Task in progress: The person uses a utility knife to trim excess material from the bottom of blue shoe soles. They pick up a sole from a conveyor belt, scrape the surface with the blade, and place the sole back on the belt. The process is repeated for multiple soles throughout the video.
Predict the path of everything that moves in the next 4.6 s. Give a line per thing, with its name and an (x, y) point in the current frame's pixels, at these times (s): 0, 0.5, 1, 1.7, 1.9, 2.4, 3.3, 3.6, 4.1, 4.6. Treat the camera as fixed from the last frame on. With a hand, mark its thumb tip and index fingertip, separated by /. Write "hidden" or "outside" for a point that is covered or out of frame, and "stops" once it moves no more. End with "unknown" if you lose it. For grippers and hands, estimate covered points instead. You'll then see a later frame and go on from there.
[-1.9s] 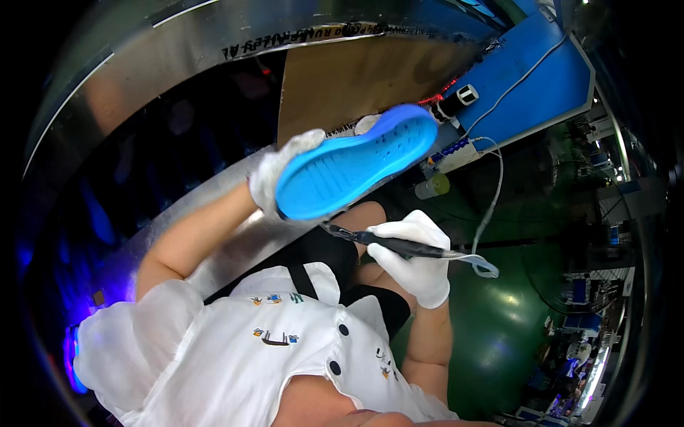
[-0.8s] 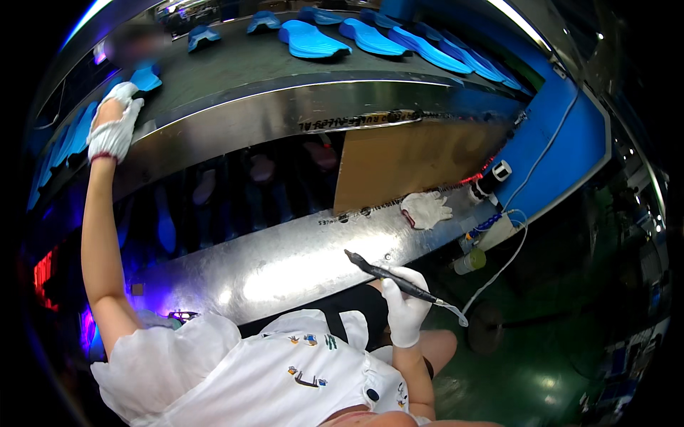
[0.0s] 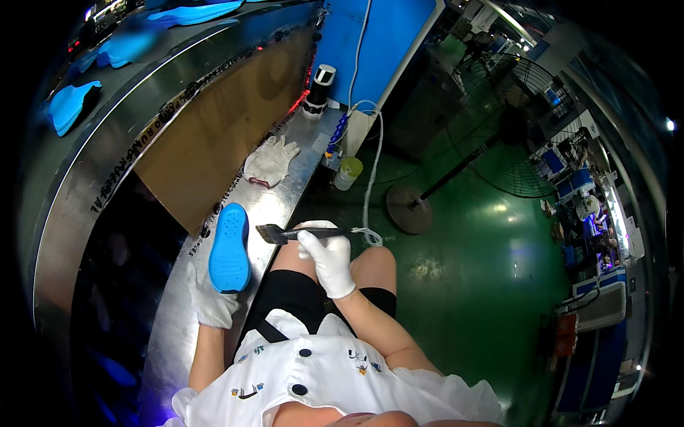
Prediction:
black brush tool with tube: (305, 233) (262, 238) (272, 249) (260, 281) (270, 260) (261, 311) (276, 285) (282, 279) (251, 267) (290, 275)
blue shoe sole: (230, 248) (247, 231) (242, 231) (229, 228) (227, 224) (263, 239) (258, 237) (243, 227) (243, 202) hidden
left hand: (193, 266)/(217, 255) (216, 254)/(259, 239) (208, 266)/(252, 244) (194, 260)/(240, 237) (191, 257)/(233, 233) (193, 230)/(242, 224) (209, 217)/(225, 229) (182, 207)/(213, 222) (177, 229)/(238, 207) unknown
right hand: (299, 235)/(300, 228) (257, 240)/(260, 232) (253, 258)/(252, 245) (248, 281)/(247, 270) (247, 282)/(248, 271) (265, 314)/(253, 307) (286, 295)/(265, 288) (292, 286)/(272, 277) (248, 269)/(239, 262) (287, 285)/(290, 265)

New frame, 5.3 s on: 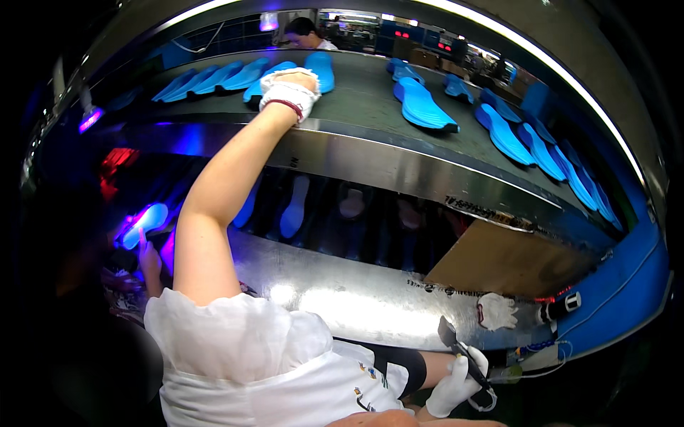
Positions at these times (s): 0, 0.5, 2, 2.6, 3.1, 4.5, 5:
black brush tool with tube: (466, 358) (483, 374) (454, 347) (421, 353) (426, 358) (447, 364) (458, 361)
blue shoe sole: (269, 82) (415, 246) (446, 309) (451, 326) (446, 353) (436, 293) (373, 65)
left hand: (305, 91)/(300, 88) (387, 322)/(388, 321) (431, 289)/(458, 325) (452, 287)/(467, 320) (467, 310)/(469, 322) (429, 257)/(458, 289) (331, 77)/(334, 57)
right hand: (458, 357)/(466, 350) (478, 364)/(484, 359) (448, 340)/(453, 339) (416, 353)/(423, 343) (418, 363)/(427, 352) (436, 356)/(450, 350) (449, 361)/(461, 355)

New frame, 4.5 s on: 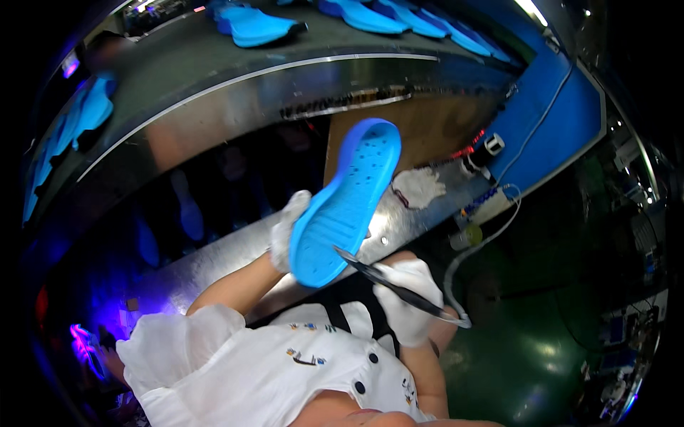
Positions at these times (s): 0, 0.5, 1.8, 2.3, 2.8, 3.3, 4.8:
black brush tool with tube: (395, 286) (406, 273) (365, 266) (395, 246) (412, 240) (396, 257) (376, 290)
blue shoe sole: (345, 203) (170, 30) stops
blue shoe sole: (95, 109) (95, 97) (352, 230) (377, 239) (368, 222) (362, 211) (379, 235)
left hand: (301, 186)/(357, 198) (103, 83)/(103, 60) (326, 226)/(358, 238) (349, 239)/(378, 250) (348, 228)/(376, 236) (324, 207)/(371, 220) (362, 209)/(373, 201)
right hand: (378, 283)/(387, 271) (396, 277)/(405, 264) (356, 255)/(361, 251) (384, 240)/(391, 232) (388, 238)/(393, 232) (370, 257)/(376, 249) (376, 289)/(371, 275)

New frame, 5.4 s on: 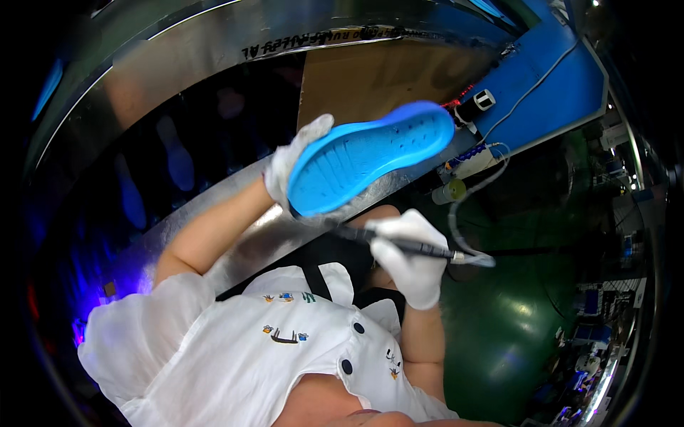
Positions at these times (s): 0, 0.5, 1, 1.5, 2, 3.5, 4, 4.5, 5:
black brush tool with tube: (390, 242) (409, 245) (399, 230) (393, 217) (394, 210) (370, 218) (353, 237) (359, 253) (373, 255)
blue shoe sole: (369, 157) (227, 8) outside stops
blue shoe sole: hidden hidden (65, 77) (90, 82) (347, 188) (350, 156) (377, 199) (372, 207) (365, 186)
left hand: (337, 122)/(363, 159) (132, 38)/outside unknown
right hand: (369, 236)/(374, 223) (394, 251)/(409, 231) (382, 230)/(391, 216) (387, 218)/(391, 207) (388, 205)/(392, 201) (348, 221)/(358, 213) (337, 245)/(339, 230) (357, 255)/(355, 241) (376, 254)/(374, 241)

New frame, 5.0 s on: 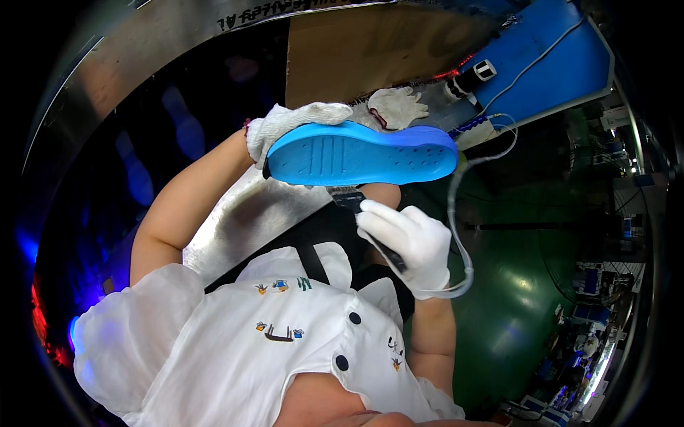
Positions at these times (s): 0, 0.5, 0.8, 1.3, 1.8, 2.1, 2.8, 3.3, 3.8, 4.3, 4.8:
black brush tool with tube: (372, 230) (400, 225) (358, 203) (382, 205) (390, 199) (415, 199) (339, 192) (395, 172) (341, 218) (336, 221) (344, 224)
blue shoe sole: (360, 155) (365, 134) (347, 125) (223, 15) hidden hidden hidden hidden hidden hidden hidden
blue shoe sole: hidden hidden hidden hidden hidden (229, 94) (329, 152) (354, 155) (341, 130) (357, 140) (362, 173)
left hand: (342, 110)/(342, 127) (331, 101)/(358, 141) (299, 118)/(348, 130) unknown
right hand: (375, 228)/(372, 214) (391, 217)/(396, 204) (353, 202)/(362, 190) (375, 210)/(385, 193) (388, 203)/(390, 187) (409, 199)/(413, 190) (332, 184)/(336, 178) (366, 169)/(373, 161) (330, 201)/(332, 191) (331, 222)/(331, 208) (336, 229)/(331, 213)

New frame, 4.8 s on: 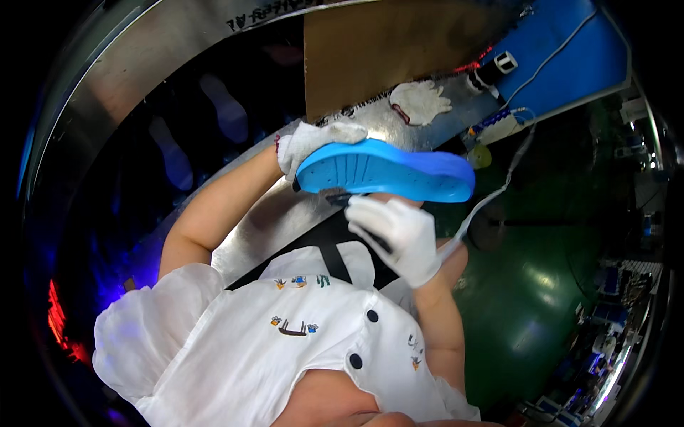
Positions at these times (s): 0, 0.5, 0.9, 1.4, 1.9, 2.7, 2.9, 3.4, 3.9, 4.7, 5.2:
black brush tool with tube: (367, 226) (390, 218) (417, 228) (405, 205) (384, 194) (417, 187) (447, 192) (380, 142) (359, 202) (378, 202) (378, 210)
blue shoe sole: (385, 173) (381, 155) (369, 137) outside outside outside outside outside outside outside hidden
blue shoe sole: hidden hidden hidden hidden hidden hidden (258, 95) (351, 144) (374, 140) (371, 127) (387, 172)
left hand: (359, 134)/(366, 140) (357, 113)/(363, 132) (338, 83)/(365, 119) (93, 55)/outside unknown
right hand: (359, 231)/(353, 216) (385, 228)/(377, 212) (402, 212)/(403, 194) (385, 214)/(399, 188) (377, 201)/(384, 181) (411, 188)/(412, 177) (436, 189)/(441, 179) (367, 143)/(373, 150) (350, 187)/(356, 179) (366, 205)/(368, 195) (358, 224)/(358, 209)

